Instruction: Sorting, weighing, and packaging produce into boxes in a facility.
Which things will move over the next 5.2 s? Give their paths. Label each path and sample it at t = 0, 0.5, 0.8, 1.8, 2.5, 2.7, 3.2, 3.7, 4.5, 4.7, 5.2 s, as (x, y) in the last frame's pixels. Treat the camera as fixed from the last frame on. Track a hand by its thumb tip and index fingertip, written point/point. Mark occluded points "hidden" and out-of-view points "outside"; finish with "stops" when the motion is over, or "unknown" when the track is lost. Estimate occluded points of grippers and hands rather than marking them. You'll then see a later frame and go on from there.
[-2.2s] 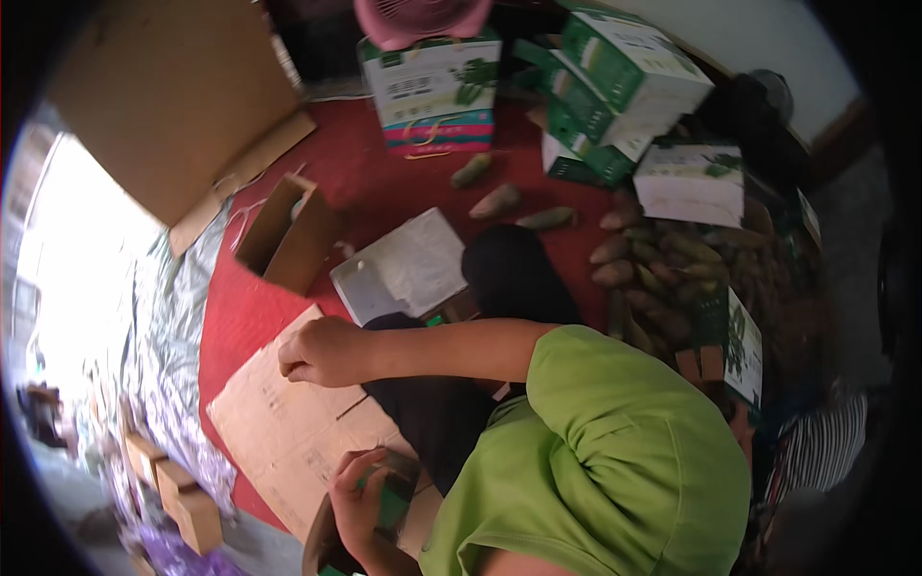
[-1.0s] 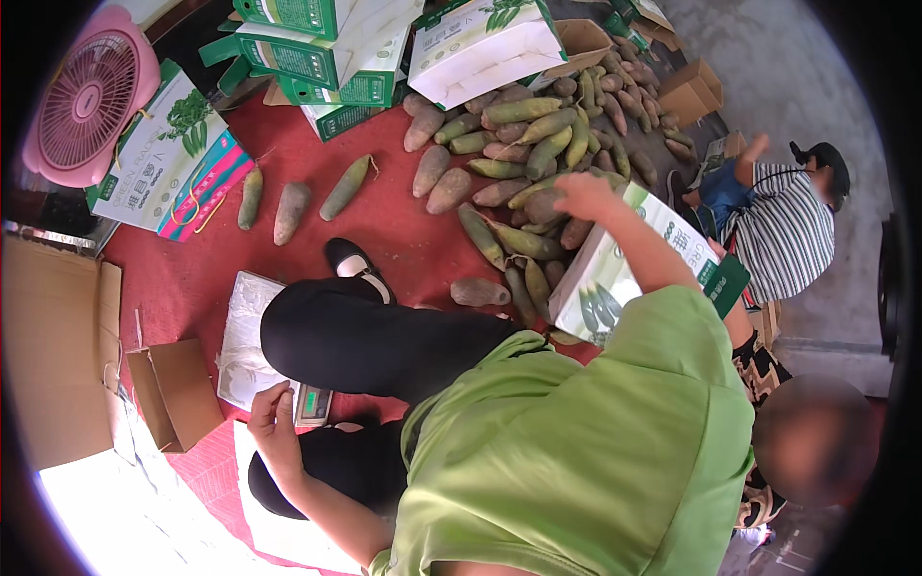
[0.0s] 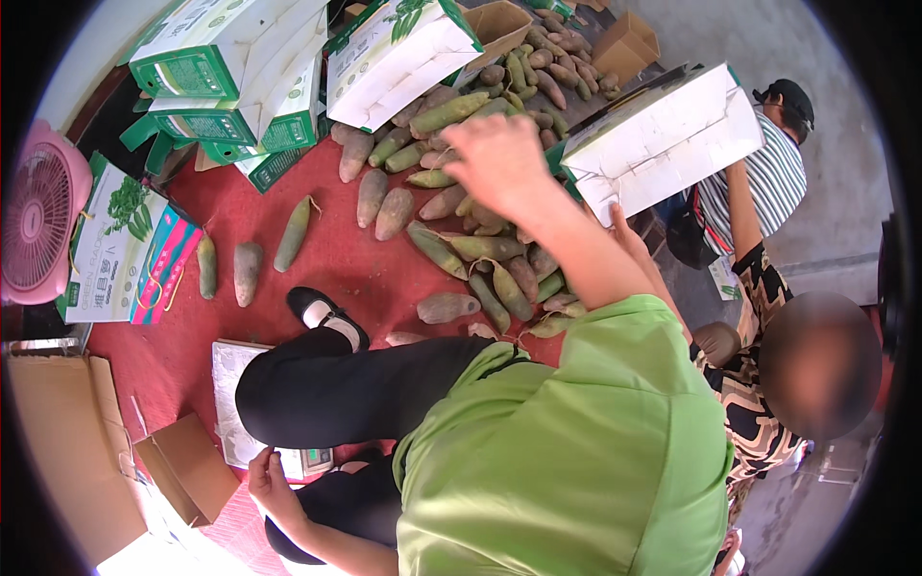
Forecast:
white and green gift box with brown rim: (663, 141) (663, 141) (663, 141) (584, 166) (551, 159) (526, 179) (193, 275) (186, 436) (228, 425) stops
left hand: (273, 458)/(273, 451) (276, 458)/(274, 449) (276, 452)/(274, 442) (286, 455)/(281, 443) (290, 450)/(283, 439) (286, 451)/(281, 441) (264, 462)/(256, 455) (241, 491)/(211, 499) (280, 475)/(234, 451) (271, 476)/(231, 448) (280, 471)/(241, 446)
right hand: (454, 169)/(457, 139) (471, 158)/(470, 131) (466, 162)/(463, 137) (577, 112)/(590, 100) (585, 112)/(588, 114) (571, 138)/(575, 134) (276, 233)/(286, 202) (212, 405)/(208, 396) (365, 283)/(361, 279) (389, 310)/(386, 307) (408, 314)/(408, 311)

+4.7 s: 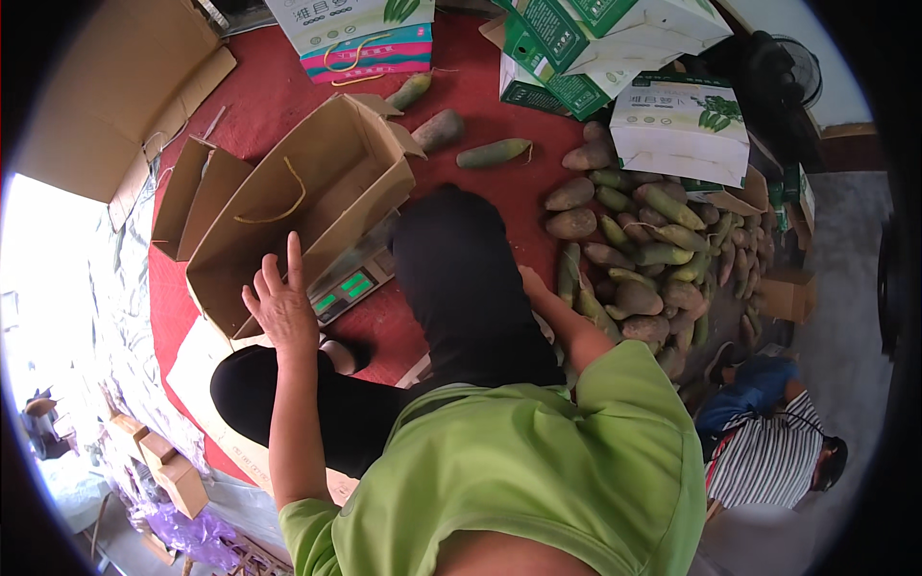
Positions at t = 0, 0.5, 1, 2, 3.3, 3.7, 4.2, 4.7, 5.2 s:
white and green gift box with brown rim: (295, 216) (295, 216) (311, 209) (305, 211) (306, 192) (319, 181) (316, 189) (340, 180) (538, 140)
green radish with long root: (594, 310) (594, 310) (594, 310) (594, 290) hidden hidden hidden hidden hidden
left hand: (289, 288)/(291, 233) (300, 292)/(301, 241) (299, 297)/(278, 242) (288, 280)/(290, 273) (288, 276)/(284, 260) (281, 261)/(277, 242) (287, 256)/(285, 246) (286, 245)/(284, 236) (287, 242)/(248, 213)
right hand: (503, 280)/(501, 274) (505, 295)/(505, 293) (534, 284)/(536, 279) (593, 256)/(588, 261) (348, 169)/(356, 171) (365, 177)/(373, 179) (400, 216)/(402, 211) (421, 219)/(416, 217) (601, 265)/(618, 263)

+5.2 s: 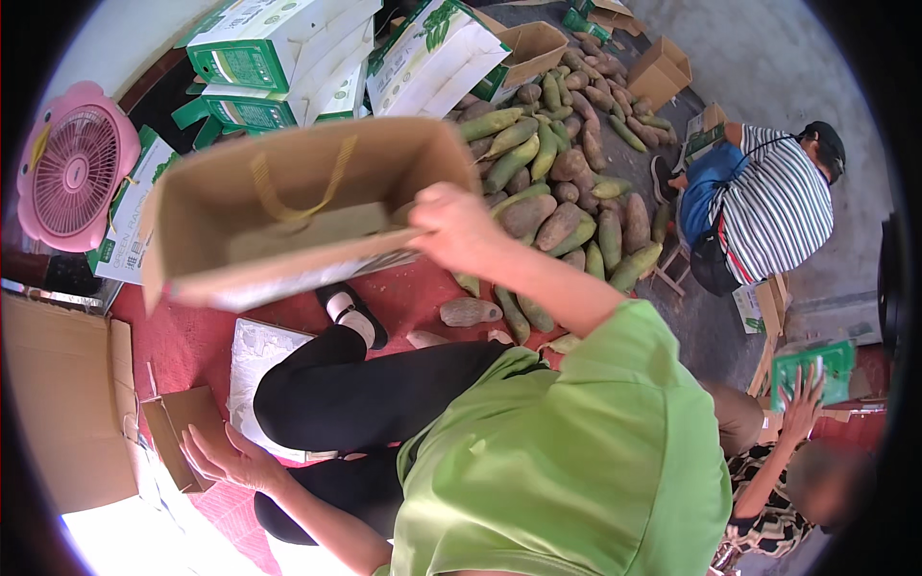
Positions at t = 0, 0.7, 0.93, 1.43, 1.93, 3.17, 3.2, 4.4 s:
white and green gift box with brown rim: (310, 209) (611, 176) (633, 189) (603, 133) stops
green radish with long root: hidden (623, 195) (598, 138) (476, 229) hidden (390, 237) (389, 239) (406, 278)
left hand: (221, 426)/(187, 427) (222, 418)/(197, 410) (223, 415)/(200, 407) (218, 421)/(198, 411) (220, 423)/(200, 412) (229, 436)/(218, 427) (230, 436)/(219, 426) (243, 423)/(234, 418)
right hand: (416, 245)/(424, 231) (662, 128)/(650, 135) (665, 112)/(641, 119) (520, 161)/(512, 181) (605, 128)/(594, 141) (375, 193)/(379, 213) (371, 193)/(375, 212) (447, 37)/(470, 12)

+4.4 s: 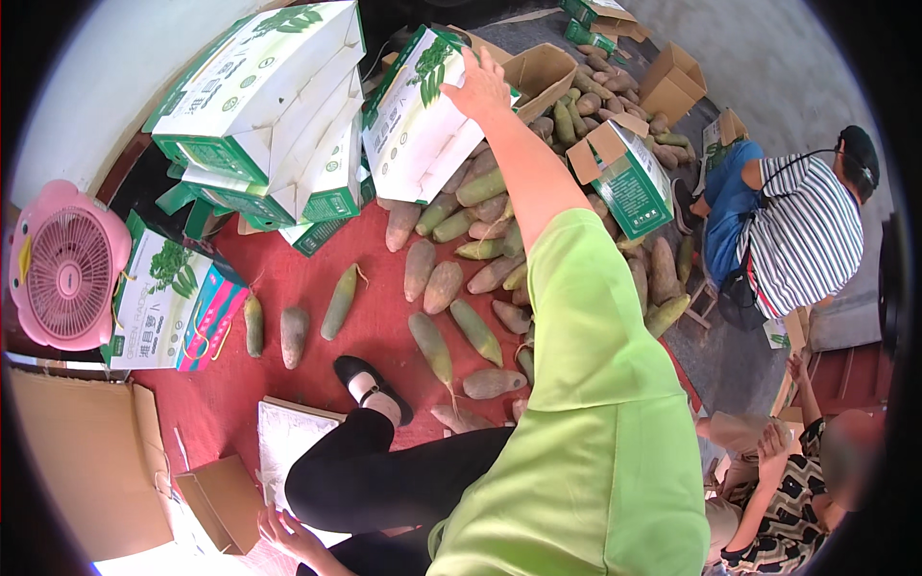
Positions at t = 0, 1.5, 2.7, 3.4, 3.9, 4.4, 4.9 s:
large white gift box with green flaps: (428, 115) (519, 256) (260, 388) (239, 516) (250, 487) stops
left hand: (280, 512)/(271, 506) (272, 509)/(262, 501) (276, 533)/(264, 524) (292, 548)/(260, 552) (283, 547)/(277, 541) (294, 557)/(287, 550) (300, 559)/(288, 543)
right hand: (445, 88)/(469, 53) (581, 225)/(606, 197) (357, 397)/(343, 380) (270, 477)/(264, 479) (443, 319)/(438, 312) (506, 394)/(499, 358) (502, 391)/(490, 356)

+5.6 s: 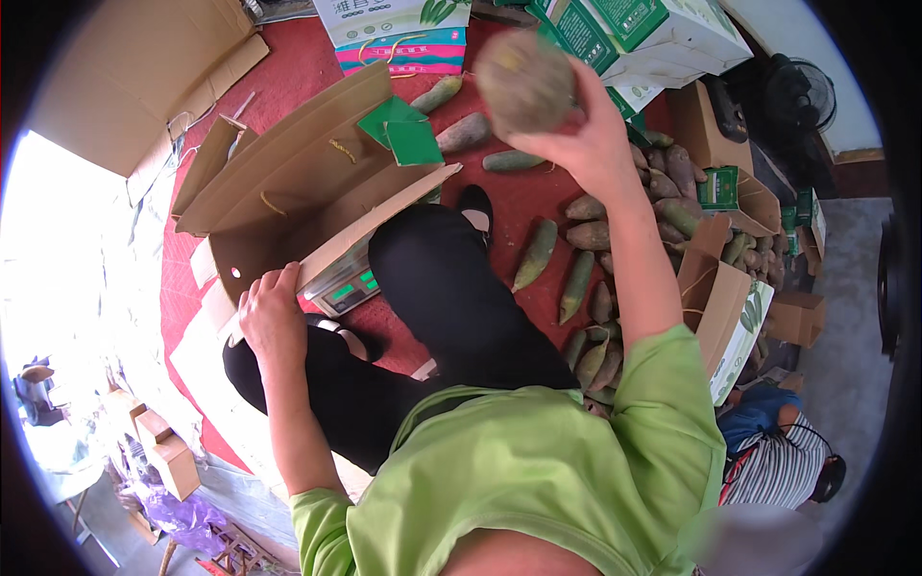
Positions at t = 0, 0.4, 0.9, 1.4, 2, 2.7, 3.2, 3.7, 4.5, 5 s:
large white gift box with green flaps: (314, 194) (299, 201) (294, 204) (318, 194) (320, 185) (317, 186) (312, 189) (312, 192) (324, 181) (327, 177)
stubby brown radish: (524, 82) (280, 207) hidden hidden hidden hidden (377, 191) stops
slender green radish: (576, 284) (576, 284) (576, 284) (576, 284) (576, 284) (564, 277) (654, 95) (470, 68) hidden hidden
right hand: (518, 140)/(548, 54) (325, 225)/(298, 174) (326, 191)/(317, 164) (558, 256)/(558, 247) (555, 305)/(574, 299) (545, 298)/(548, 296) (637, 125)/(628, 109) (506, 98)/(490, 85) (478, 135)/(472, 118) (542, 322)/(544, 325)

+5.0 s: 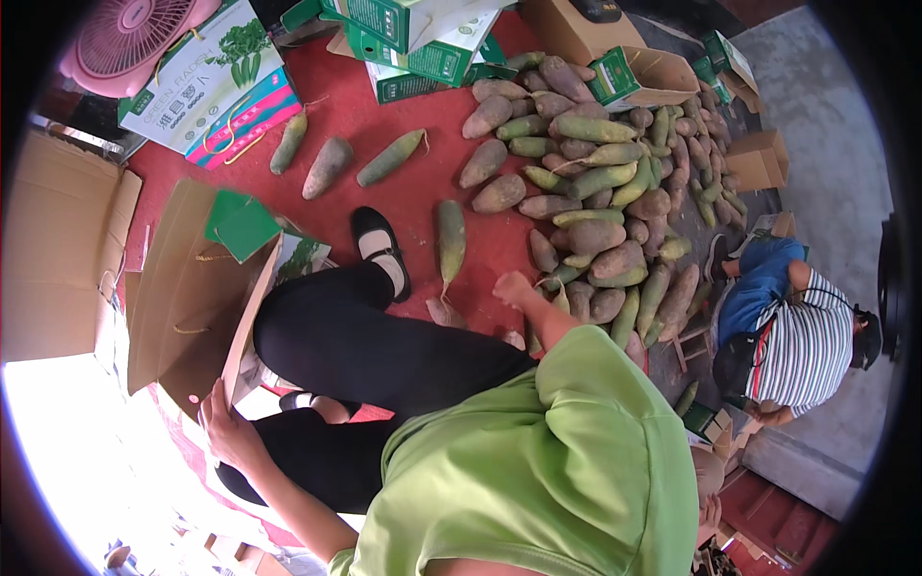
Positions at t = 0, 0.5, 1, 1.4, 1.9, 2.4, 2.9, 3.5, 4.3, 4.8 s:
large white gift box with green flaps: (212, 295) (209, 302) (204, 306) (205, 320) (200, 325) (197, 315) (203, 311) (204, 306) (205, 311) (205, 327)
green radish with long root: (451, 240) (451, 240) (463, 229) (471, 213) (270, 139) (219, 354) (234, 325) stops
plump brown radish: (594, 236) (594, 236) (594, 236) (594, 236) (594, 236) (594, 236) (594, 236) (594, 236) (587, 235) (461, 184)
right hand: (494, 296)/(498, 298) (435, 310)/(436, 293) (477, 273)/(469, 268) (481, 186)/(476, 180) (246, 130)/(236, 125) (174, 365)/(167, 368) (311, 214)/(302, 206) (532, 268)/(529, 266) (582, 240)/(575, 224) (486, 199)/(489, 143)

